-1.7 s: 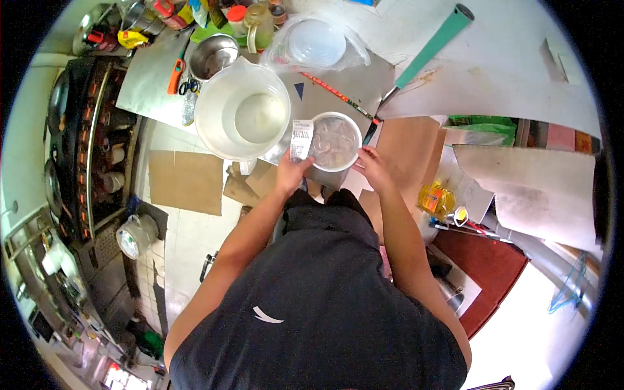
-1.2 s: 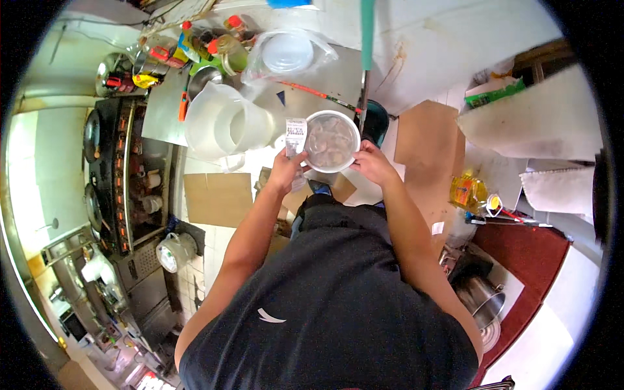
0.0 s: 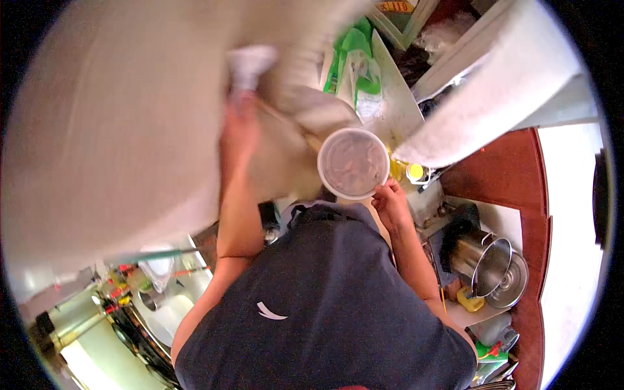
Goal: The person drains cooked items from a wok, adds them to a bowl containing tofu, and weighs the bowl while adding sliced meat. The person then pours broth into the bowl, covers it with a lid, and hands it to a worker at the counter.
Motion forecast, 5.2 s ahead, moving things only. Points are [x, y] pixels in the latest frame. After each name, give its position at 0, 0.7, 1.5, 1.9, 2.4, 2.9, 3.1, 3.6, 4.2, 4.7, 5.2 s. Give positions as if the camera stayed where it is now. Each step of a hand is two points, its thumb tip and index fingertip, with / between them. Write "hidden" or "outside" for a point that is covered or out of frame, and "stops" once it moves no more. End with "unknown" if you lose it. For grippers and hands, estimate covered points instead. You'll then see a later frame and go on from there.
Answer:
round lidded takeaway bowl: [353, 164] [254, 43] [164, 29] [135, 73] [100, 148] stops
white paper order receipt: [250, 68] [213, 81] [197, 88] [176, 86] [121, 87] [73, 155] [64, 162] [57, 120] [56, 110] [76, 232] hidden
beige doorway curtain panel: [146, 127] [92, 147] [207, 139] stops
left hand: [249, 92]/[243, 97] [125, 121]/[122, 128] [212, 89]/[216, 91] [194, 79]/[193, 85] [138, 85]/[139, 90] [86, 159]/[86, 165] [74, 170]/[75, 173] [69, 129]/[70, 132] [66, 131]/[61, 131] [91, 238]/[87, 245] [83, 235]/[83, 240]
right hand: [378, 186]/[384, 187] [269, 17]/[272, 18] [168, 10]/[168, 8] [127, 50]/[128, 49] [116, 77]/[119, 78] [228, 5]/[231, 6] [240, 9]/[243, 9] [234, 15]/[235, 16] [225, 21]/[228, 23] [202, 28]/[205, 28] [238, 7]/[242, 7]

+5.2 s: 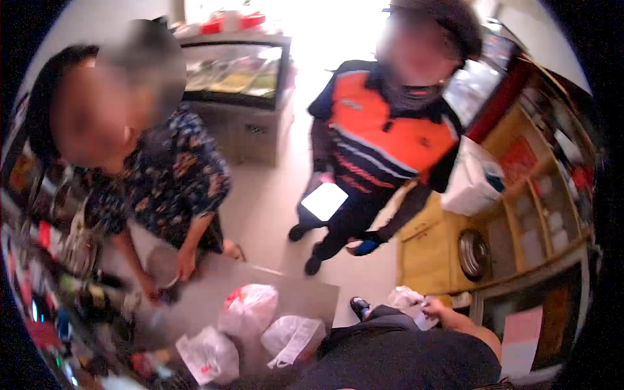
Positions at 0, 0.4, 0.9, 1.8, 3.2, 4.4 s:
white paper order receipt: hidden hidden hidden [175, 324] [183, 314] hidden
left hand: [69, 321]/[64, 320] [72, 316]/[69, 316] [77, 344]/[76, 344] [172, 314]/[173, 319] outside [371, 265]/[364, 261]
right hand: [423, 312]/[423, 311] [419, 325]/[418, 326] [422, 314]/[421, 316] [429, 303]/[427, 302] [426, 287]/[426, 290] [449, 249]/[447, 249]

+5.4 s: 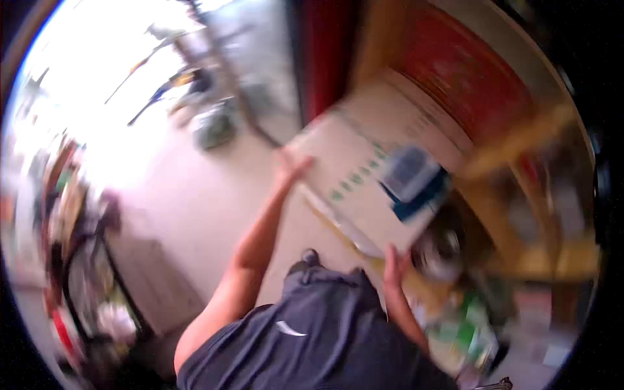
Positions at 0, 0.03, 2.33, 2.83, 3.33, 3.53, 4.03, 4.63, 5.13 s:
clear rectangular plastic container: [409, 173] [409, 173] [416, 211] [506, 256] [572, 183] [563, 176] hidden hidden hidden
left hand: [310, 160]/[297, 153] [305, 163]/[297, 156] [392, 243]/[385, 198] [469, 281]/[497, 242] [432, 270]/[445, 224] [403, 268]/[407, 231] [359, 257]/[352, 238] [316, 268]/[315, 278] [246, 258]/[239, 247]
right hand: [394, 244]/[405, 238] [390, 246]/[402, 239] [428, 223]/[423, 204] [494, 272]/[493, 246] [571, 185]/[584, 188] [566, 161]/[581, 162] [573, 183]/[578, 178] [398, 208]/[394, 196] [266, 174]/[255, 158]

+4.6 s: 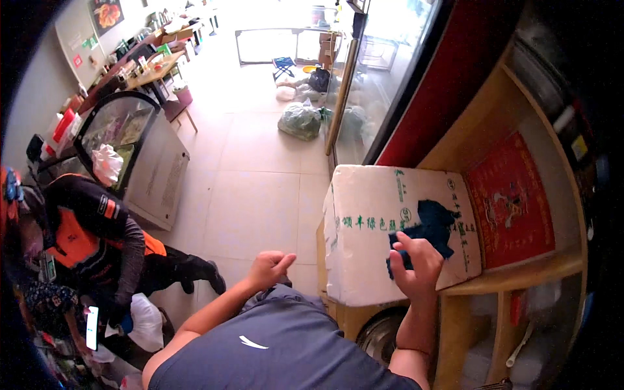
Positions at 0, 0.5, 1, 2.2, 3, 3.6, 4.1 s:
glass refrigerator door: [385, 78] [385, 78] [385, 78] [379, 100] [327, 77] [324, 84] [293, 87]
small cola bottle with red cap: hidden hidden hidden hidden hidden [367, 160] [310, 115]
left hand: [293, 260]/[285, 267] [251, 210]/[253, 200] [240, 135]/[242, 131] [280, 58]/[284, 59] [347, 148]/[353, 146] [365, 159]/[370, 155] [307, 123]/[311, 125]
right hand: [396, 249]/[401, 235] [326, 160]/[328, 144] [303, 122]/[308, 116] [346, 69]/[353, 70] [235, 120]/[216, 130] [226, 126]/[223, 134] [262, 110]/[251, 120]

